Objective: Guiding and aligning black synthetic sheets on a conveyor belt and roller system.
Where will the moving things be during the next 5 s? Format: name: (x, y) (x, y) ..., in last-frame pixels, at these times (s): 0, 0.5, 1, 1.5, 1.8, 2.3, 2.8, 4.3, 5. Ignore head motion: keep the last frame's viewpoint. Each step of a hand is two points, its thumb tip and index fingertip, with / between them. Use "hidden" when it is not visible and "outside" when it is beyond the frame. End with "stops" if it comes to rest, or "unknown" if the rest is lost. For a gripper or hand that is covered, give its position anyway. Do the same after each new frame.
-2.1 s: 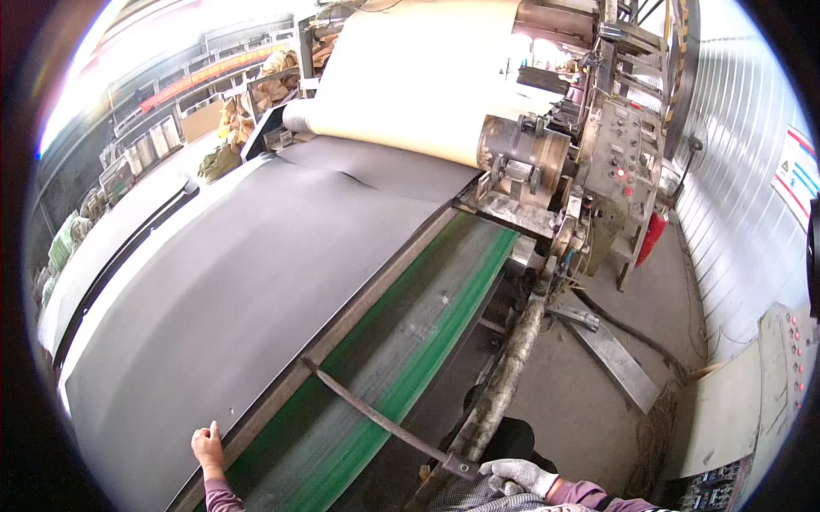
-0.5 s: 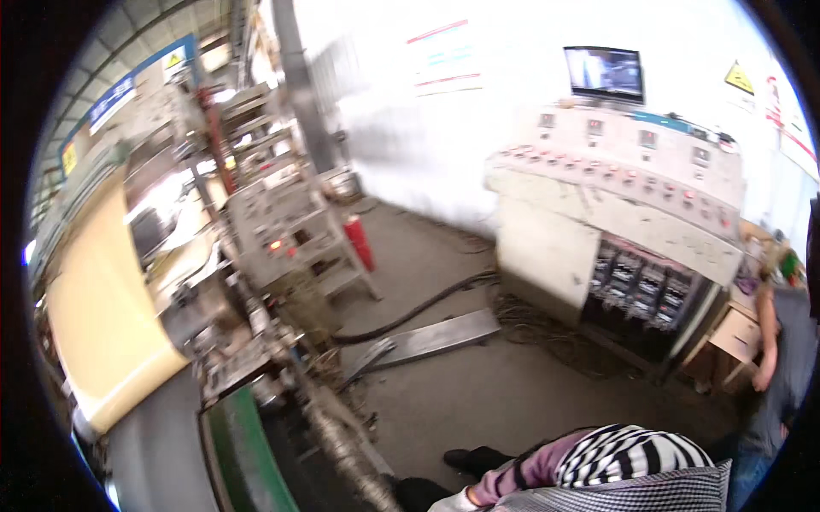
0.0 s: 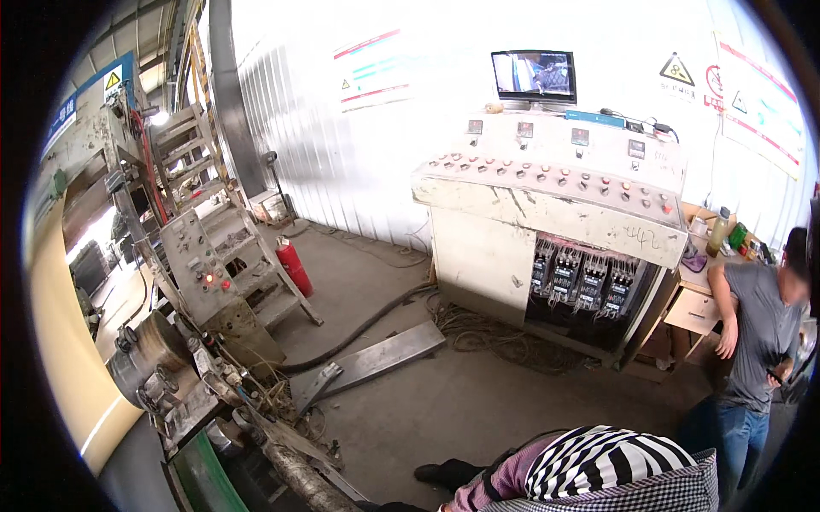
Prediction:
right hand: outside outside outside outside outside outside outside (308, 475)/(310, 473) unknown

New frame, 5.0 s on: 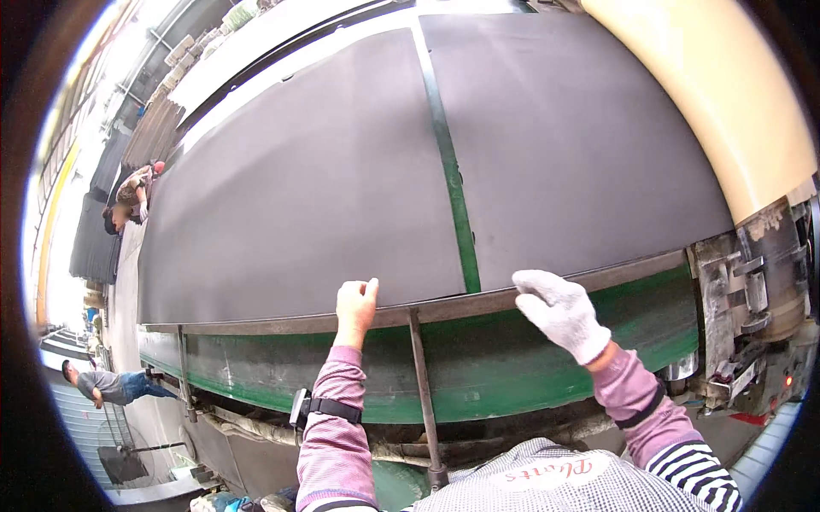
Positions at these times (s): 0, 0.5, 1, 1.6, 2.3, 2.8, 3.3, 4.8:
black synthetic sheet: (301, 186) (291, 202) (483, 137) (559, 141) (399, 168) (497, 152) (532, 159) (665, 143)
black synthetic sheet: hidden hidden hidden hidden (132, 238) (132, 238) (132, 238) (386, 149)
left hand: (377, 282)/(369, 291) (334, 283)/(324, 295) (361, 302)/(356, 294) (509, 273)/(495, 266) (492, 278)/(479, 261) (400, 300)/(384, 289) (427, 300)/(409, 281) (396, 286)/(377, 289)
right hand: (526, 301)/(522, 279) (588, 263)/(586, 226) (601, 241)/(610, 231) (608, 300)/(605, 282) (585, 386)/(584, 395) (568, 409)/(563, 398) (544, 396)/(544, 399) (636, 228)/(639, 215)

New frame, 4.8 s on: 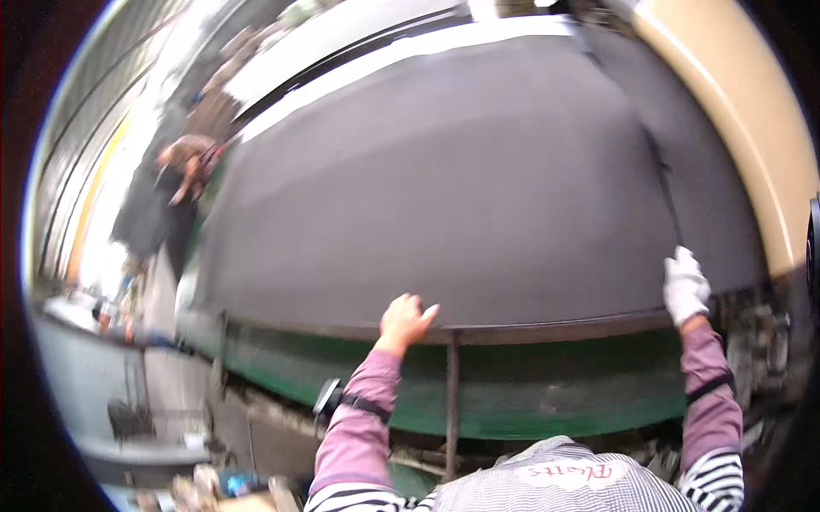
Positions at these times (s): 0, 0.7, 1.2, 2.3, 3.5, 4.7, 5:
black synthetic sheet: (436, 192) (624, 192) (552, 177) (469, 198) (613, 168) (613, 168) hidden
black synthetic sheet: hidden hidden hidden (220, 243) (349, 219) (604, 184) (571, 175)
left hand: (437, 307)/(418, 307) (470, 314)/(461, 307) (390, 313)/(394, 304) (502, 313)/(480, 309) (470, 316)/(472, 307) (496, 319)/(490, 309) (491, 300)/(485, 281)
right hand: (671, 271)/(676, 257) (694, 271)/(699, 260) (576, 410)/(576, 400) (579, 419)/(577, 417) (554, 306)/(555, 277) (698, 265)/(709, 255) (611, 328)/(612, 312)

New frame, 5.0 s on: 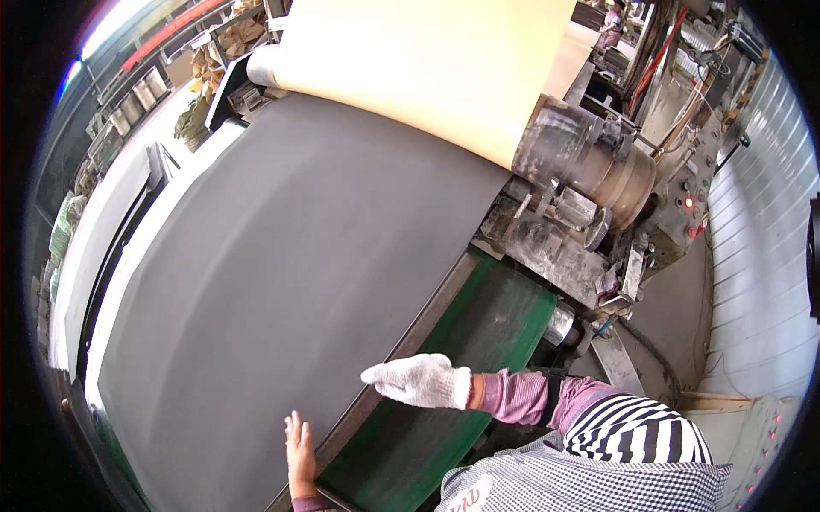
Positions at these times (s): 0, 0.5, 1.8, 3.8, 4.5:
black synthetic sheet: (275, 288) (205, 401) (273, 312) hidden hidden
black synthetic sheet: hidden hidden (166, 457) (282, 282) (202, 404)
left hand: (309, 426)/(298, 413) (317, 419)/(300, 416) (253, 491)/(241, 486) (341, 415)/(327, 410) (318, 443)/(296, 437)
right hand: (382, 384)/(370, 374) (421, 457)/(415, 456) (451, 411)/(453, 412) (406, 259)/(401, 240) (441, 425)/(433, 422)

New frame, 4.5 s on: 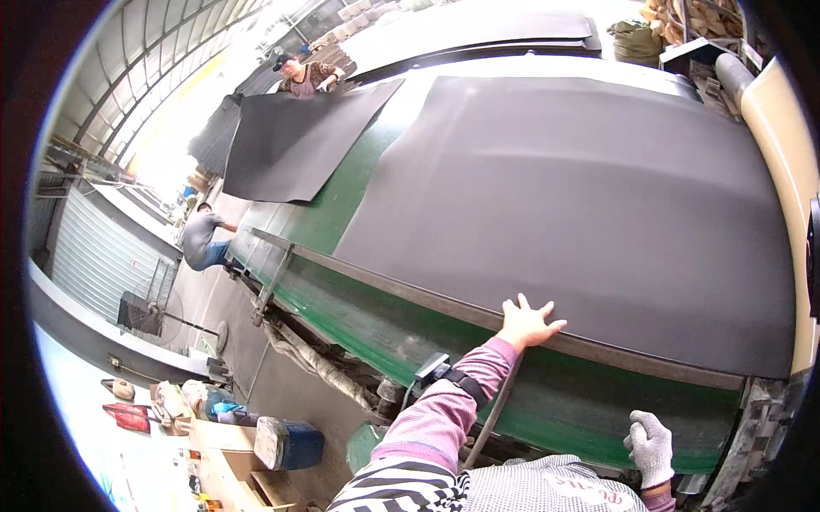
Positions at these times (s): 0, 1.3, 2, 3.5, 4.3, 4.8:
black synthetic sheet: (570, 205) (652, 223) (652, 223) hidden hidden hidden
black synthetic sheet: (301, 141) (447, 183) (460, 197) (669, 223) (641, 219) (686, 250)
left hand: (563, 325)/(549, 300) (447, 281)/(440, 261) (438, 281)/(427, 284) (518, 295)/(516, 280) (519, 302)/(513, 295) (538, 314)/(530, 298)
right hand: (639, 425)/(636, 416) (590, 302)/(589, 285) (656, 344)/(666, 310) (663, 402)/(664, 392) (646, 434)/(645, 427) (654, 418)/(654, 410)

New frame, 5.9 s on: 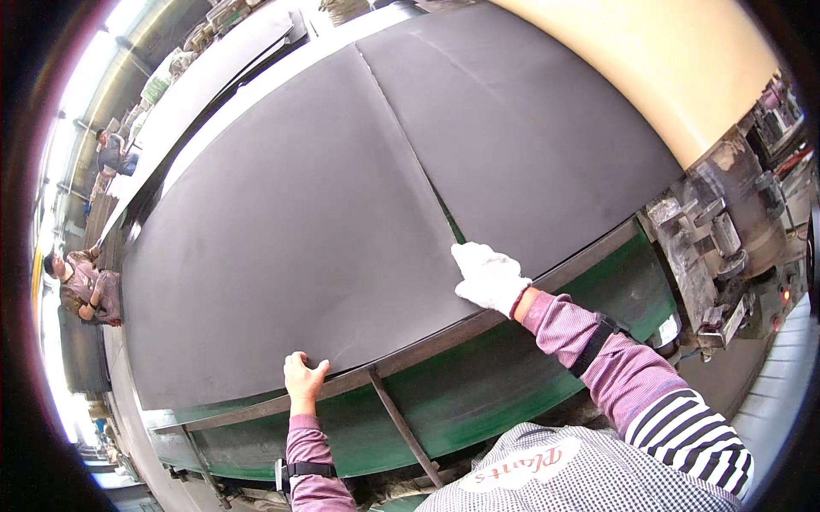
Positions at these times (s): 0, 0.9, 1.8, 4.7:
black synthetic sheet: (288, 243) (445, 169) (506, 148) (580, 123)
black synthetic sheet: hidden hidden (229, 222) (365, 214)
left hand: (327, 364)/(305, 356) (349, 353)/(344, 335) (391, 335)/(392, 321) (555, 236)/(547, 216)
right hand: (464, 281)/(464, 257) (597, 229)/(600, 196) (605, 388)/(596, 381) unknown

